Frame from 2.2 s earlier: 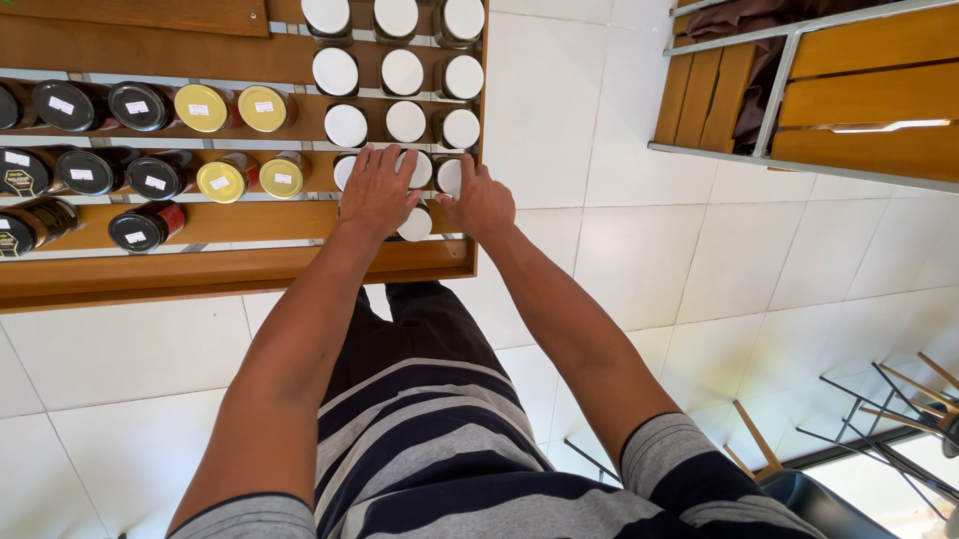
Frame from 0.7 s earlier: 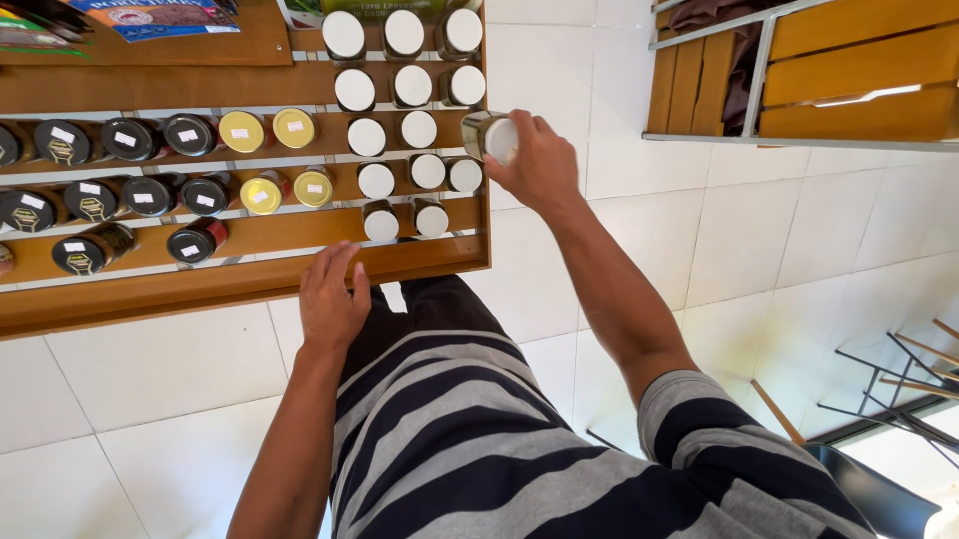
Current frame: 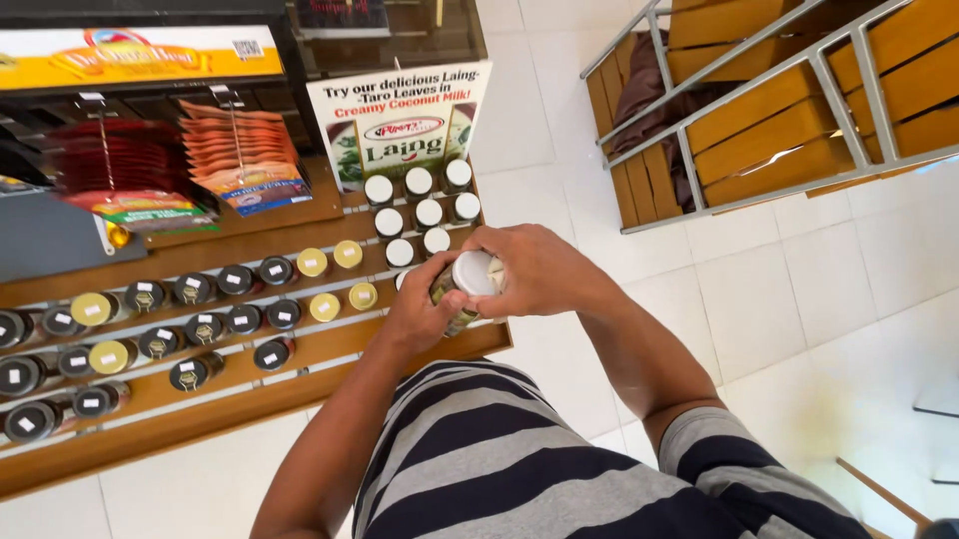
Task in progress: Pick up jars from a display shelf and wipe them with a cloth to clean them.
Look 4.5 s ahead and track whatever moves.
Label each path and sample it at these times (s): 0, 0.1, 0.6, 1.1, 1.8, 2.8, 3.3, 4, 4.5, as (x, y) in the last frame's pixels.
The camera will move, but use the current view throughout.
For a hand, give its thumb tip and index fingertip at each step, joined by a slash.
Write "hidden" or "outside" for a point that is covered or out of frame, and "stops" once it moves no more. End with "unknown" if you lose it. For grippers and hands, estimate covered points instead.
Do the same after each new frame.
white-lidded glass jar: (469, 284) (456, 274) (429, 242) (458, 238) (430, 165) (445, 181) (470, 171) (464, 189) (456, 184)
pale yellow cloth: (496, 275) (494, 263) (430, 193) (460, 179) (465, 180) (505, 152) (491, 141) (470, 127) (505, 185)
left hand: (467, 304)/(469, 261) (445, 275)/(459, 251) (390, 183)/(448, 161) (419, 191)/(470, 185) (406, 188)/(439, 133) (419, 177)/(421, 141) (460, 199)/(434, 136) (479, 210)/(455, 154) (506, 208)/(433, 148)
right hand: (471, 307)/(471, 258) (463, 281)/(464, 226) (453, 245)/(463, 205) (445, 177)/(443, 147) (447, 229)/(465, 174) (521, 155)/(498, 127) (501, 181)/(460, 155) (515, 151)/(473, 125) (519, 163)/(489, 146)

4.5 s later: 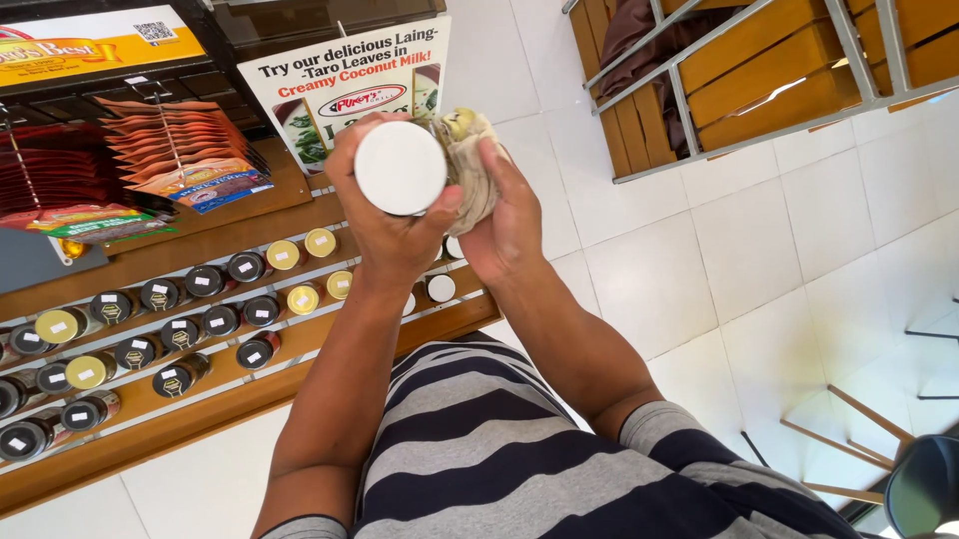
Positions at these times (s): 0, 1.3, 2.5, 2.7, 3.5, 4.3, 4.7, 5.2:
white-lidded glass jar: (411, 174) (392, 149) (378, 196) (371, 195) (370, 195) (387, 214) (392, 214) (404, 217)
white-lidded glass jar: hidden (413, 212) (405, 204) (398, 202) (416, 193) (427, 198) stops
pale yellow cloth: (472, 165) (499, 149) hidden hidden hidden hidden hidden hidden
left hand: (469, 196)/(380, 135) (442, 162)/(380, 125) (402, 206)/(371, 177) (393, 205)/(363, 174) (391, 208)/(364, 179) (402, 229)/(381, 196) (406, 230)/(386, 198) (414, 236)/(393, 202)
right hand: (484, 140)/(450, 122) (519, 125)/(510, 101) (412, 226)/(407, 199) (403, 227)/(402, 197) (422, 215)/(437, 192) (441, 224)/(441, 192) (434, 222)/(442, 193) (432, 220)/(444, 194)

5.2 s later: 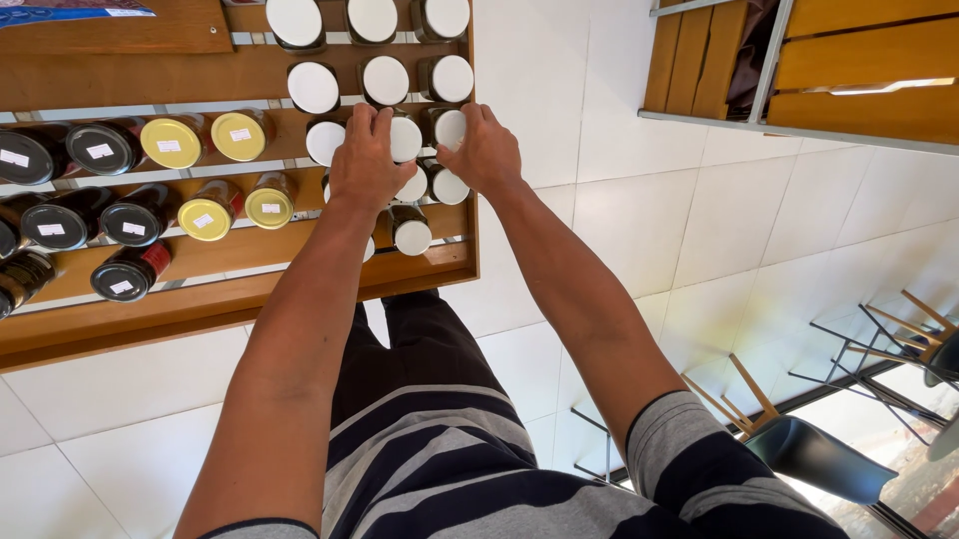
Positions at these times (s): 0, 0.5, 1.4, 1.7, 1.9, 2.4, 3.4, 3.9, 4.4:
white-lidded glass jar: (402, 138) (401, 136) (399, 133) (401, 134) (403, 131) (401, 129) (407, 134) (404, 127) (394, 116)
left hand: (410, 168)/(390, 111) (408, 162)/(389, 113) (414, 155)/(377, 129) (414, 157)/(381, 126) (417, 154)/(379, 124) (415, 152)/(377, 126) (419, 157)/(385, 129) (421, 155)/(385, 125) (385, 224)/(351, 190)
right hand: (441, 152)/(466, 116) (438, 150)/(465, 117) (438, 150)/(468, 121) (442, 149)/(470, 118) (438, 149)/(472, 111) (436, 146)/(471, 117) (443, 147)/(481, 121) (445, 143)/(484, 116) (498, 190)/(498, 179)

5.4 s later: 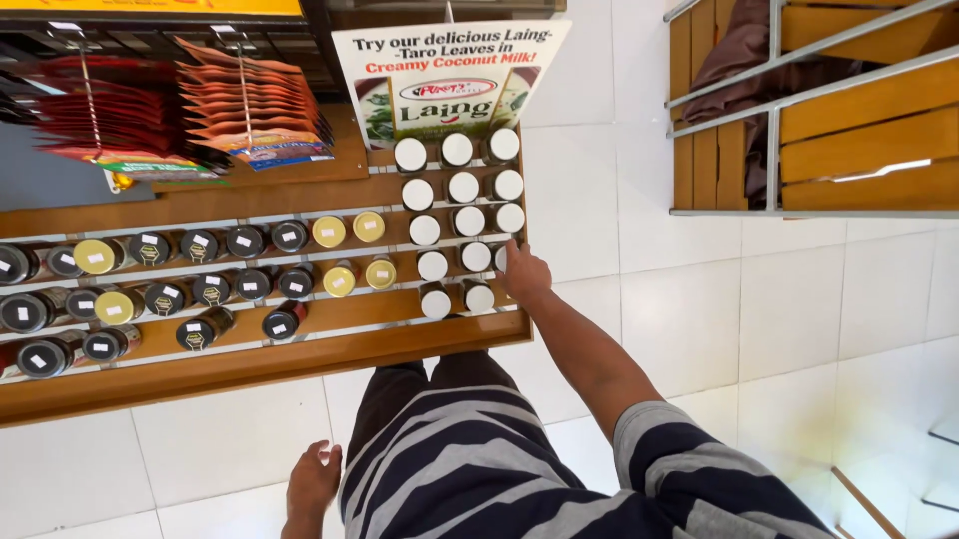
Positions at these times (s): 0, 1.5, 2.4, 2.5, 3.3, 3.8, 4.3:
white-lidded glass jar: (506, 258) (516, 443) (518, 376) (526, 384) (517, 382) (520, 375) (555, 386)
pale yellow cloth: hidden (552, 446) (618, 288) (628, 331) (727, 415) (626, 320) (481, 363)
left hand: (336, 446)/(324, 443) (516, 429)/(516, 341) (505, 352)/(514, 257) (522, 372)/(520, 274) (514, 378)/(515, 267) (515, 362)/(518, 253) (545, 364)/(533, 244)
right hand: (497, 276)/(512, 245) (512, 453)/(505, 380) (611, 311)/(631, 272) (673, 358)/(706, 330) (785, 405)/(802, 408) (622, 367)/(645, 319) (567, 301)/(540, 254)

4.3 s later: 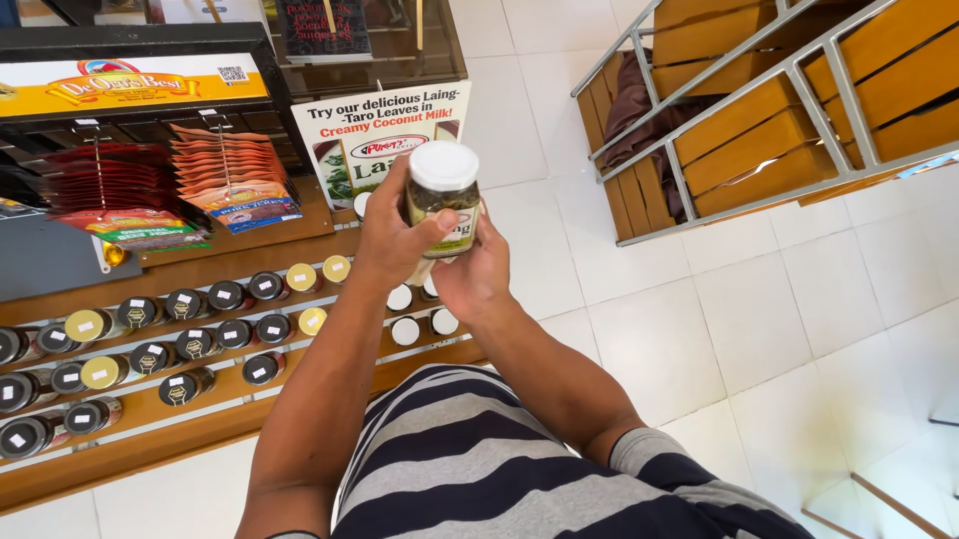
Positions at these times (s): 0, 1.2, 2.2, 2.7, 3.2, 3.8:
white-lidded glass jar: (444, 195) (466, 196) (445, 191) (447, 178) (470, 182) (461, 209)
pale yellow cloth: (424, 273) hidden (436, 129) (501, 154) (482, 230) (469, 280)
left hand: (450, 213)/(436, 152) (477, 217)/(440, 159) (425, 212)/(425, 157) (492, 203)/(430, 148) (499, 199)/(458, 146) (470, 234)/(461, 185)
right hand: (478, 206)/(452, 178) (515, 198)/(482, 176) (498, 168)/(458, 150) (515, 190)/(495, 157) (498, 177)/(475, 167) (485, 230)/(463, 220)

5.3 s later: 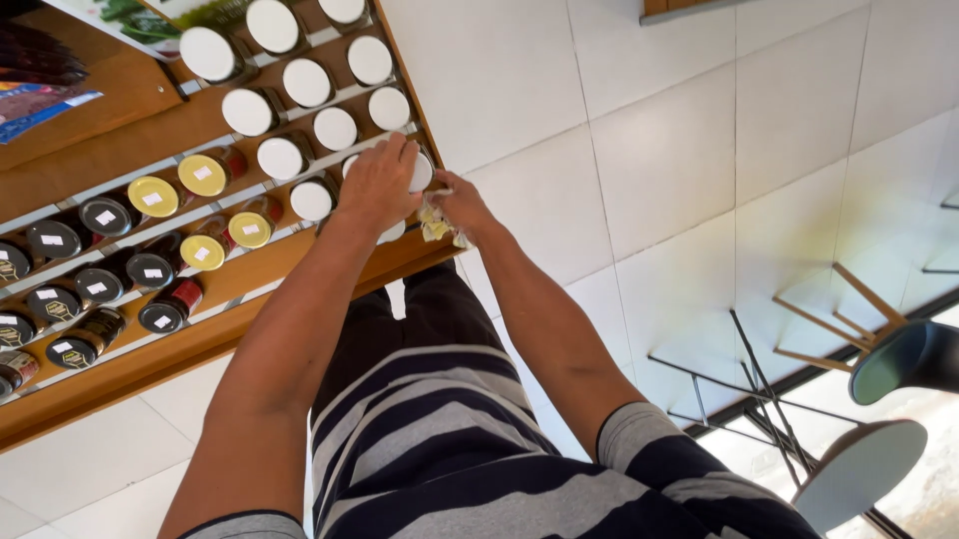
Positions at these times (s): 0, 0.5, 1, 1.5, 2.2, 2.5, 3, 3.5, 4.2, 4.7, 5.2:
white-lidded glass jar: (340, 250) (340, 250) (340, 250) (340, 250) (340, 250) (340, 250) (340, 250) (340, 250) (337, 250) (335, 277) (316, 356)
pale yellow cloth: (436, 219) (432, 217) (432, 218) (433, 224) (437, 226) (438, 229) (450, 233) (485, 260) (452, 279) (443, 290) (341, 285)
left hand: (418, 196)/(409, 152) (415, 188)/(414, 149) (414, 184)/(417, 146) (411, 181)/(418, 146) (408, 187)/(412, 146) (409, 194)/(411, 144) (402, 192)/(399, 157) (292, 255)/(273, 233) (343, 275)/(316, 244) (341, 303)/(313, 275) (319, 418)/(253, 361)
right hand: (431, 195)/(433, 174) (424, 191)/(419, 188) (422, 190)/(419, 182) (424, 195)/(422, 189) (425, 195)/(422, 191) (428, 200)/(425, 188) (451, 220)/(444, 208) (490, 254)/(488, 243) (453, 276)/(451, 263) (445, 299)/(435, 271) (371, 282)/(353, 277)

